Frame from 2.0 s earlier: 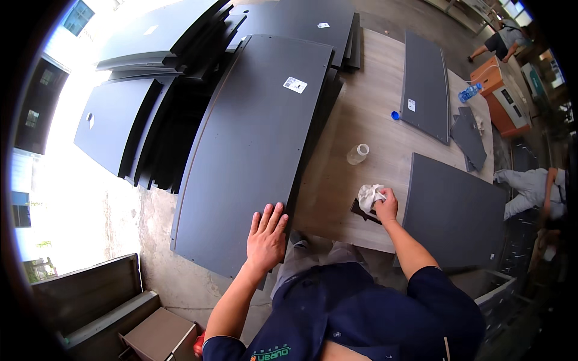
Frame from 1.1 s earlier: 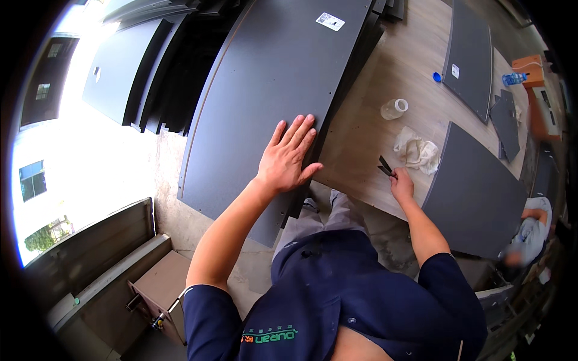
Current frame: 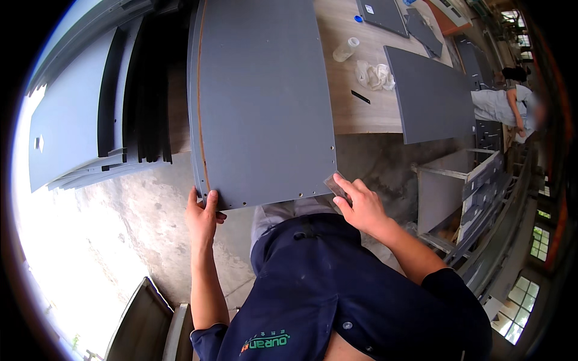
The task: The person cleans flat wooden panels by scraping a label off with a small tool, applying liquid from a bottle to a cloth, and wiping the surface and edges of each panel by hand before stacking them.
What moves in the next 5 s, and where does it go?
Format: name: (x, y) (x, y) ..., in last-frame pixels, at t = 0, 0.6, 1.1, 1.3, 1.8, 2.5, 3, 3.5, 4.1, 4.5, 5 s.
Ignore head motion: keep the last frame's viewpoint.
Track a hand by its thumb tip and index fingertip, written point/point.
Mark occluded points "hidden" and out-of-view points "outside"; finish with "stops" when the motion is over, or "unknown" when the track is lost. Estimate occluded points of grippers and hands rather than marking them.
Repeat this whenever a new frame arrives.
large grey panel with groove and label: (260, 95) (263, 92) (260, 91) (266, 87) (262, 82) (258, 75) stops
slotted metal scraper blade: (337, 187) (338, 181) (325, 99) (324, 70) (318, 62) (316, 26) (319, 26) (318, 22) outside (301, 1) outside
left hand: (215, 191)/(196, 186) (222, 198)/(198, 193) (218, 184)/(185, 170) (233, 148)/(207, 124) (241, 100)/(216, 83) (242, 100)/(219, 84) unknown
right hand: (337, 201)/(337, 176) (335, 190)/(337, 166) (325, 97)/(327, 82) (323, 78)/(326, 66) (317, 60)/(318, 50) (317, 34)/(317, 28) (321, 33)/(321, 28) (318, 32)/(317, 26) (305, 1)/(303, 0) (306, 2)/outside outside

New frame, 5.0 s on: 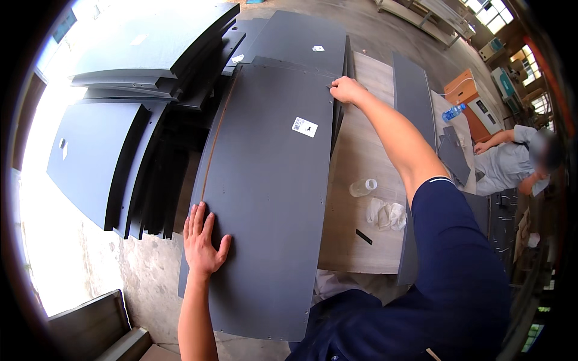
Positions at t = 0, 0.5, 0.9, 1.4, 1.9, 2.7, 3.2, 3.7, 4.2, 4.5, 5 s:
large grey panel with groove and label: (266, 194) (266, 194) (266, 194) (268, 197) (257, 212) (251, 258) (254, 257) (254, 254) (258, 253) (258, 249) (262, 245)
slotted metal scraper blade: (331, 88) (335, 85) (325, 78) (250, 129) (287, 194) (306, 292) (319, 303) (316, 310) (317, 315) (311, 315) (316, 316)
left hand: (226, 236)/(211, 215) (223, 241)/(207, 222) (224, 241)/(209, 221) (226, 241)/(212, 220) (233, 241)/(215, 221) (299, 343)/(287, 337) (304, 327)/(297, 314) (307, 327)/(306, 316) stops
right hand: (335, 91)/(331, 86) (337, 85)/(331, 79) (330, 81)/(320, 76) (256, 124)/(241, 133) (291, 207)/(277, 220) (310, 300)/(293, 307) (320, 312)/(302, 316) (315, 317)/(298, 320) (327, 321)/(304, 321) stops

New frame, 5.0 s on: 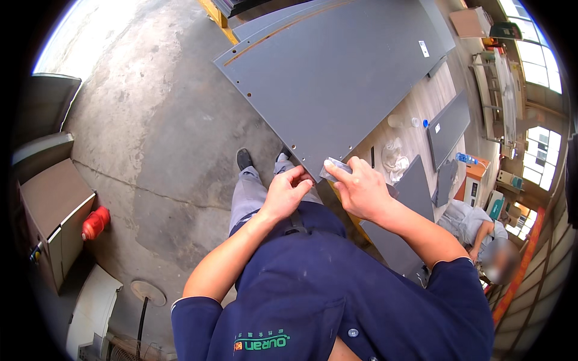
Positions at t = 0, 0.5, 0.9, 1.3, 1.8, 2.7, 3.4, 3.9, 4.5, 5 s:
large grey panel with groove and label: (334, 75) (334, 76) (333, 73) (337, 74) (341, 71) (340, 66) (331, 44) (331, 44) (332, 29) (322, 22)
white cloth: (395, 159) (395, 159) (395, 159) (395, 159) (395, 159) (395, 159) (395, 159) (395, 159) (394, 155) (411, 140)
slotted metal scraper blade: (340, 169) (338, 167) (337, 165) (329, 168) (312, 148) (264, 84) (382, 144) (359, 158) (366, 165) (366, 165)
left hand: (311, 180)/(315, 175) (311, 182)/(314, 176) (311, 181)/(315, 172) (311, 184)/(316, 173) (312, 183)/(316, 173) (304, 158)/(300, 164) (311, 149)/(319, 113) (337, 143)/(342, 107) (393, 98)/(405, 76) (372, 81)/(381, 65)

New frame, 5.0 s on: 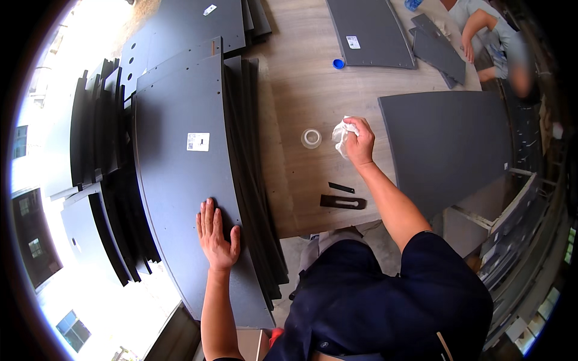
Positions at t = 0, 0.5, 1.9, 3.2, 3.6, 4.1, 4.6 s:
large grey panel with groove and label: (185, 194) (225, 190) stops
white cloth: (343, 135) (310, 119) (227, 224) (177, 268) (237, 246) (258, 306) (238, 314)
left hand: (234, 226)/(217, 206) (233, 223)/(219, 205) (180, 241)/(163, 239) (267, 310)/(272, 298) (252, 316)/(256, 303) (243, 309)/(252, 306) (243, 319)/(239, 311)
right hand: (349, 131)/(343, 122) (313, 124)/(314, 119) (231, 248)/(207, 228) (184, 277)/(164, 264) (238, 250)/(216, 233) (265, 298)/(243, 293) (235, 299)/(220, 289)

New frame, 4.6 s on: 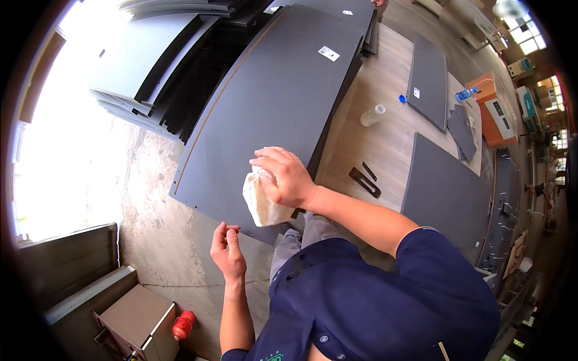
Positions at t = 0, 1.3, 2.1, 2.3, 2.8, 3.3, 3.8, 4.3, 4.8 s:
white cloth: (266, 194) (339, 70) (355, 45) (310, 27) (321, 28) (347, 48) (356, 41) (364, 34) (354, 33)
left hand: (233, 229)/(229, 221) (260, 132)/(245, 115) (257, 140)/(243, 121) (258, 141)/(243, 122) (261, 142)/(247, 118) (256, 143)/(242, 122) stops
right hand: (265, 183)/(256, 164) (346, 62)/(356, 60) (341, 36)/(349, 27) (298, 23)/(307, 14) (309, 25)/(317, 15) (339, 46)/(347, 33) (343, 45)/(350, 35) (368, 32)/(367, 33) (355, 42)/(353, 40)

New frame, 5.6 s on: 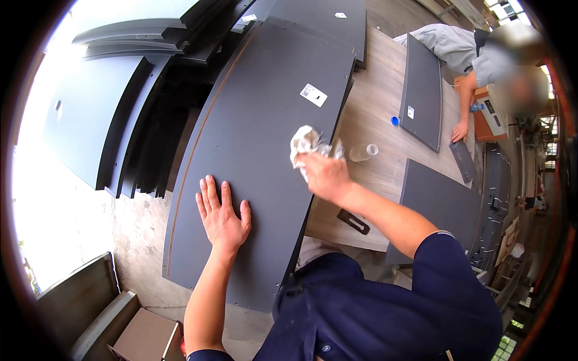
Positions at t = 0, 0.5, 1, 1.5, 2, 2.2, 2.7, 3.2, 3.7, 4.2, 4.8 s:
white cloth: (310, 147) (325, 113) (342, 221) (340, 221) (341, 222) (342, 222) (346, 222) (346, 220) (343, 218) (348, 213) (290, 125)
left hand: (242, 202)/(223, 183) (245, 198)/(225, 179) (298, 134)/(266, 107) (293, 136)/(265, 107) (292, 137)/(263, 107) unknown
right hand: (312, 155)/(306, 149) (319, 138)/(315, 135) (347, 216)/(341, 209) (345, 217)/(340, 212) (346, 217)/(342, 212) (347, 217)/(342, 212) (351, 215)/(347, 211) (352, 213)/(347, 210) (349, 210)/(345, 208) (354, 203)/(349, 198) (267, 149)/(263, 117)

